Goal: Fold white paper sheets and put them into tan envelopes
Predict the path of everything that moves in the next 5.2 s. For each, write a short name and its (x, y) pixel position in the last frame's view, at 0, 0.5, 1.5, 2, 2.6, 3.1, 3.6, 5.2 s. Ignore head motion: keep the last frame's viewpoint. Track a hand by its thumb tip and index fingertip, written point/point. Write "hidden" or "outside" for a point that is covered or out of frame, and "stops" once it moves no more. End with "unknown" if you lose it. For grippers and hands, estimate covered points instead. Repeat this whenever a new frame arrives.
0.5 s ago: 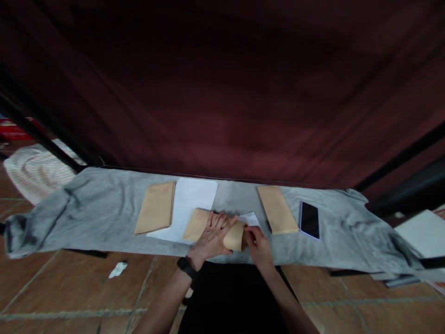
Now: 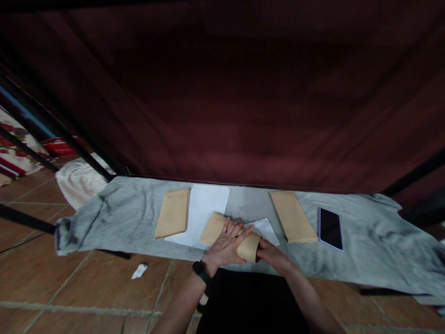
tan envelope: (229, 237) (229, 237) (217, 232) (216, 232) (215, 233) (225, 235) (230, 235) (251, 220)
folded white paper: (264, 231) (264, 231) (262, 234) (270, 232) (269, 238) (265, 236) (268, 233) (280, 242)
left hand: (247, 268)/(253, 228) (241, 267)/(251, 229) (228, 244)/(231, 214) (228, 245)/(230, 214) (228, 246)/(229, 214) (237, 254)/(241, 219) (243, 254)/(247, 220) (259, 245)/(239, 230)

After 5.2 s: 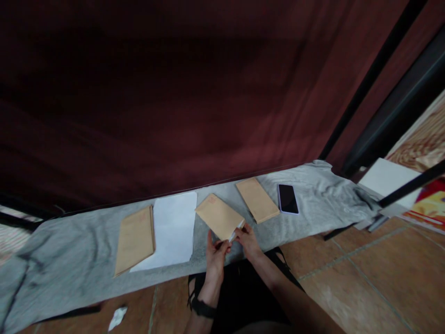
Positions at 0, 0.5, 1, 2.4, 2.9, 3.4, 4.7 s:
left hand: (230, 239)/(212, 231) (229, 239)/(212, 226) (221, 243)/(216, 225) (224, 223)/(224, 214) (226, 202)/(227, 194) (230, 218)/(232, 207) (233, 260)/(235, 236)
right hand: (234, 228)/(234, 225) (235, 228)/(237, 228) (243, 228)/(242, 226) (239, 237)/(230, 231) (237, 238)/(229, 232) (239, 238)/(229, 232) (216, 209)/(210, 202)

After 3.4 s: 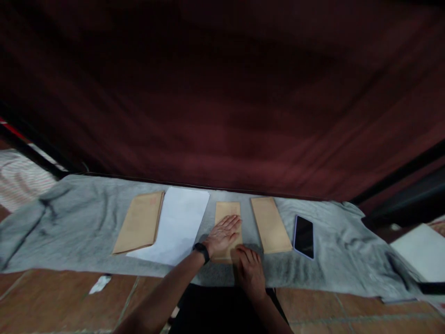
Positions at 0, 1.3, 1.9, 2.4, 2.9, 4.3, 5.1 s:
left hand: (237, 235)/(242, 223) (231, 285)/(239, 259) (230, 287)/(236, 261) (230, 286)/(239, 259) (229, 287)/(237, 261) (218, 257)/(220, 257) (223, 263)/(231, 252)
right hand: (242, 262)/(234, 251) (225, 219)/(221, 209) (227, 254)/(220, 241) (229, 217)/(228, 207) (234, 260)/(230, 242) (240, 256)/(233, 253) (241, 273)/(234, 259)

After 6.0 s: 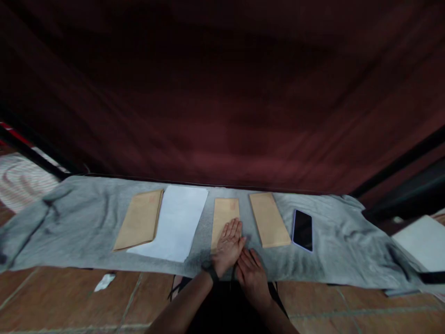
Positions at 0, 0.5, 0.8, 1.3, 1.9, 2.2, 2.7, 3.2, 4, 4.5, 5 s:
tan envelope: (226, 224) (226, 224) (226, 224) (226, 224) (226, 224) (226, 224) (232, 220) (233, 215) (229, 224) stops
left hand: (244, 239)/(242, 224) (237, 213)/(237, 202) (237, 218)/(237, 206) (221, 255)/(220, 237) (224, 264)/(222, 246) (218, 253)/(219, 242) (226, 242)/(223, 233) (235, 248)/(229, 240) (217, 244)/(216, 236) (243, 215)/(240, 203) (241, 227)/(240, 214)
right hand: (240, 266)/(233, 254) (241, 264)/(232, 251) (241, 264)/(232, 251) (239, 265)/(231, 252) (239, 266)/(232, 252) (241, 265)/(232, 251) (233, 257)/(231, 247) (241, 246)/(238, 248) (238, 266)/(232, 252) stops

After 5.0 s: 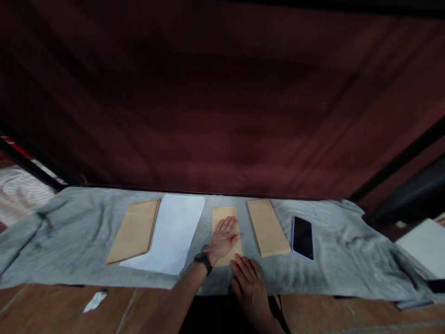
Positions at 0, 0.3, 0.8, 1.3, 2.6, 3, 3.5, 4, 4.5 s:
left hand: (239, 237)/(238, 222) (234, 259)/(239, 245) (228, 297)/(233, 267) (228, 292)/(233, 265) (228, 292)/(235, 265) (233, 265)/(237, 251) (239, 231)/(241, 219) (238, 263)/(242, 245) (228, 290)/(230, 264)
right hand: (237, 279)/(230, 263) (236, 279)/(229, 265) (236, 268)/(231, 252) (231, 226)/(232, 214) (233, 252)/(235, 236) (237, 278)/(236, 258) (238, 276)/(237, 257) (237, 277)/(236, 258) (232, 283)/(229, 264)

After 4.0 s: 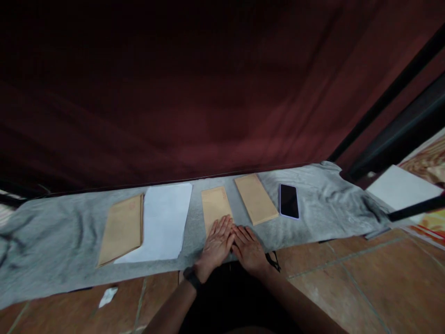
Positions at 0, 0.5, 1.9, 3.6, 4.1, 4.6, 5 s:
tan envelope: (218, 212) (218, 212) (218, 212) (213, 213) (222, 207) (254, 199) (254, 199)
left hand: (231, 235)/(233, 220) (224, 260)/(223, 239) (224, 260)/(216, 243) (212, 240)/(209, 242) (212, 237)/(213, 237) (212, 239)/(213, 238) (211, 240)/(213, 238)
right hand: (231, 248)/(229, 232) (227, 253)/(222, 238) (237, 241)/(232, 233) (227, 232)/(231, 232) (235, 226)/(238, 228) (267, 213)/(272, 212) (270, 212)/(276, 208)

